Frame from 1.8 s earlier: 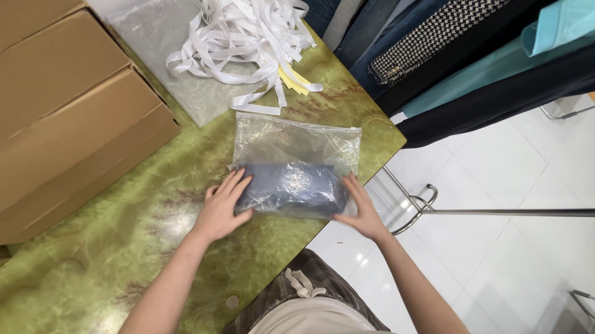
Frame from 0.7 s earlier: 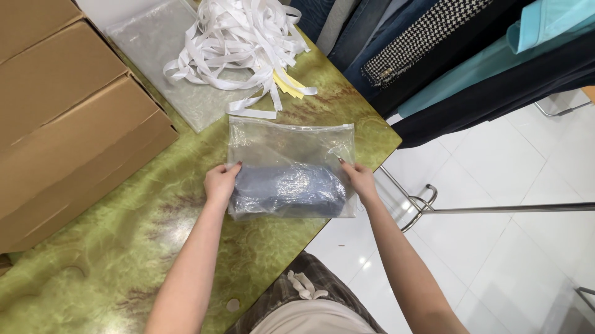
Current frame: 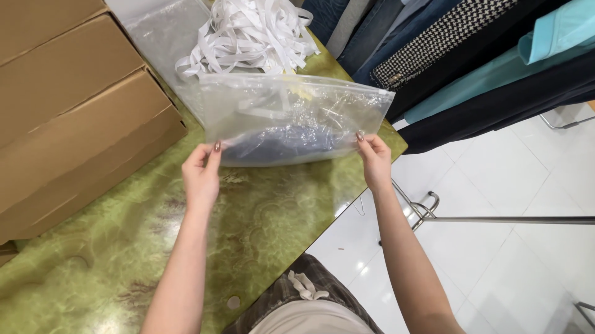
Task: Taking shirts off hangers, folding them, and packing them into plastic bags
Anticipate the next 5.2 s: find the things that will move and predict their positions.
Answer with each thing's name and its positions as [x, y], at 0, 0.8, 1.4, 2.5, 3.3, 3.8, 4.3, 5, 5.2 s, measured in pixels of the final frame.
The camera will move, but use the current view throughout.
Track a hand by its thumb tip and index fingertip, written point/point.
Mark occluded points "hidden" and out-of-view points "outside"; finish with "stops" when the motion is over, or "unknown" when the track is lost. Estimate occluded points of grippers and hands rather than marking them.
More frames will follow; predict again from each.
clear plastic bag with dark blue garment: [288, 132] [281, 178] [275, 181] [276, 184] [282, 187] [280, 189] [286, 177] [291, 178] [301, 168]
left hand: [219, 147]/[225, 152] [220, 191]/[229, 200] [228, 190]/[207, 172] [269, 191]/[258, 163] [249, 214]/[236, 183] [228, 227]/[233, 194] [227, 194]/[231, 185] [245, 189]/[242, 197] [256, 177]/[254, 185]
right hand: [357, 138]/[357, 142] [340, 167]/[338, 175] [334, 164]/[343, 161] [285, 173]/[289, 151] [336, 184]/[338, 153] [336, 206]/[325, 174] [347, 164]/[343, 161] [346, 161]/[346, 163] [354, 139]/[354, 143]

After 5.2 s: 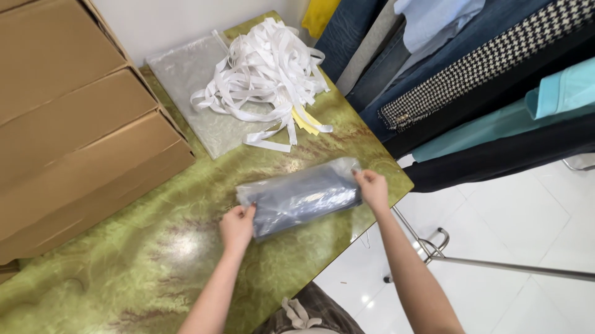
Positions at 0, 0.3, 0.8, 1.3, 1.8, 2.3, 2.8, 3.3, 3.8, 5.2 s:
clear plastic bag with dark blue garment: [301, 199] [327, 161] stops
turquoise polo shirt: [525, 119] [525, 119] [525, 119] [525, 119] [525, 119] [525, 119] [525, 119] [525, 119] outside outside
left hand: [254, 206]/[252, 213] [287, 181]/[283, 183] [313, 186]/[301, 163] [314, 191]/[302, 168] [295, 215]/[273, 196] [269, 284]/[238, 264] [375, 331]/[352, 306] outside outside outside
right hand: [356, 174]/[356, 177] [375, 129]/[382, 125] [330, 146]/[340, 131] [329, 147]/[338, 132] [334, 159]/[343, 142] [315, 250]/[317, 220] outside/[457, 308] outside outside outside

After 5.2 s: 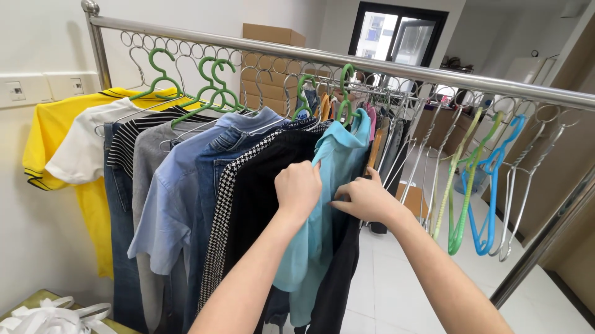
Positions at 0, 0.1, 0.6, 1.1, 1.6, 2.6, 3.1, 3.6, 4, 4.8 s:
turquoise polo shirt: [321, 209] [322, 215] [299, 266] outside outside outside outside outside outside outside
green plastic hanger: [345, 113] [345, 118] [326, 206] outside outside outside outside outside outside [273, 211]
left hand: [317, 164]/[308, 180] [317, 175]/[306, 189] [305, 275]/[296, 294] outside outside outside outside outside outside outside
right hand: [333, 203]/[336, 201] [334, 201]/[336, 200] [320, 216]/[334, 224] [305, 322]/[323, 328] outside outside outside outside [334, 306]/outside [284, 169]/[291, 182]

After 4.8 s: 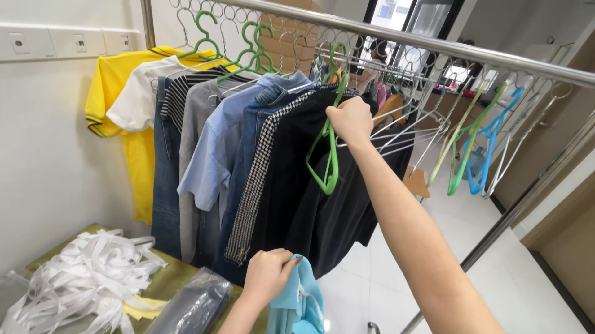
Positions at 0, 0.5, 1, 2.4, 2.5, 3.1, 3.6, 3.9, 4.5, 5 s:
turquoise polo shirt: [297, 302] [303, 250] [312, 233] [314, 225] [313, 224] [311, 230] [307, 269] [309, 309] outside outside
green plastic hanger: [327, 144] [360, 105] [414, 110] [373, 97] [371, 99] [365, 109] [366, 122] hidden hidden hidden
left hand: [299, 257]/[280, 271] [304, 212]/[291, 224] [315, 199]/[301, 211] [318, 191]/[306, 201] [318, 190]/[304, 200] [316, 192]/[304, 202] [315, 220]/[307, 223] [312, 257]/[305, 259] outside outside
right hand: [334, 115]/[342, 124] [360, 87]/[368, 88] [404, 88]/[411, 92] [379, 78]/[386, 83] [379, 77]/[385, 84] [369, 77]/[380, 96] [372, 184]/[372, 186] [346, 288]/[339, 250] outside outside

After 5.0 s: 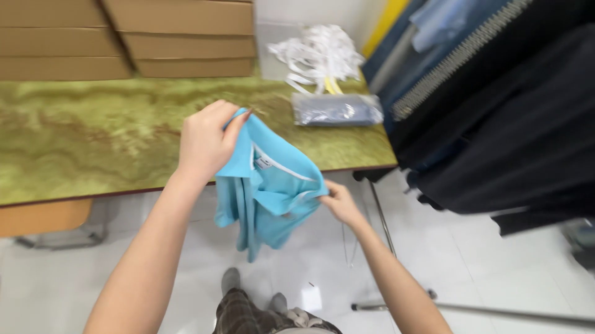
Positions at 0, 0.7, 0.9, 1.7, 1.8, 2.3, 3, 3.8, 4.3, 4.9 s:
turquoise polo shirt: [265, 190] [163, 153] [152, 123] [196, 122] [198, 123] [195, 126] [179, 113] [181, 113] [197, 116] [194, 104]
left hand: [246, 116]/[243, 124] [104, 110]/[88, 101] [100, 98]/[89, 87] [145, 82]/[131, 76] [144, 96]/[127, 87] [122, 103]/[115, 103] [152, 91]/[139, 78] [153, 91]/[140, 79] [157, 94]/[141, 79] [142, 105]/[130, 89]
right hand: [315, 198]/[311, 191] [255, 89]/[255, 88] [239, 68]/[239, 66] [244, 70]/[249, 69] [243, 80]/[250, 78] [244, 85]/[249, 81] [223, 84]/[225, 78] [234, 92]/[236, 90] [289, 61]/[291, 60] [249, 49]/[257, 52]

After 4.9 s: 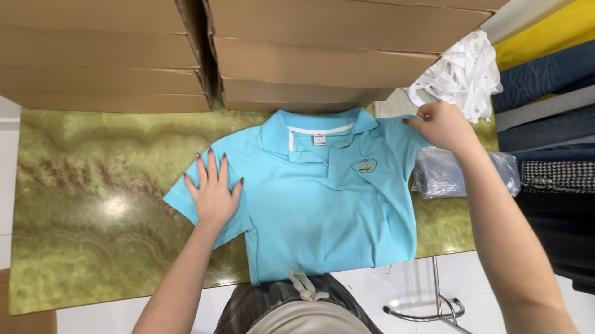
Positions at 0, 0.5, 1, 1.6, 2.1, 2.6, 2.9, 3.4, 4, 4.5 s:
turquoise polo shirt: [321, 199] [274, 209] [259, 205] [261, 208] [251, 209] [257, 206] [271, 207] [329, 202] [328, 201] [311, 205]
left hand: [241, 181]/[225, 157] [224, 170]/[219, 155] [208, 158]/[197, 151] [255, 195]/[261, 188] [182, 236]/[185, 227] [200, 203]/[161, 197] [207, 189]/[188, 178] [315, 147]/[307, 109] [259, 250]/[241, 250] [213, 259]/[209, 263]
right hand: [410, 124]/[419, 128] [235, 137]/[242, 138] [291, 149]/[292, 132] [283, 148]/[305, 141] [288, 151]/[303, 146] [293, 151]/[305, 148] [322, 161]/[331, 156] [409, 169]/[424, 170] [294, 205]/[283, 187] [287, 181]/[290, 178]

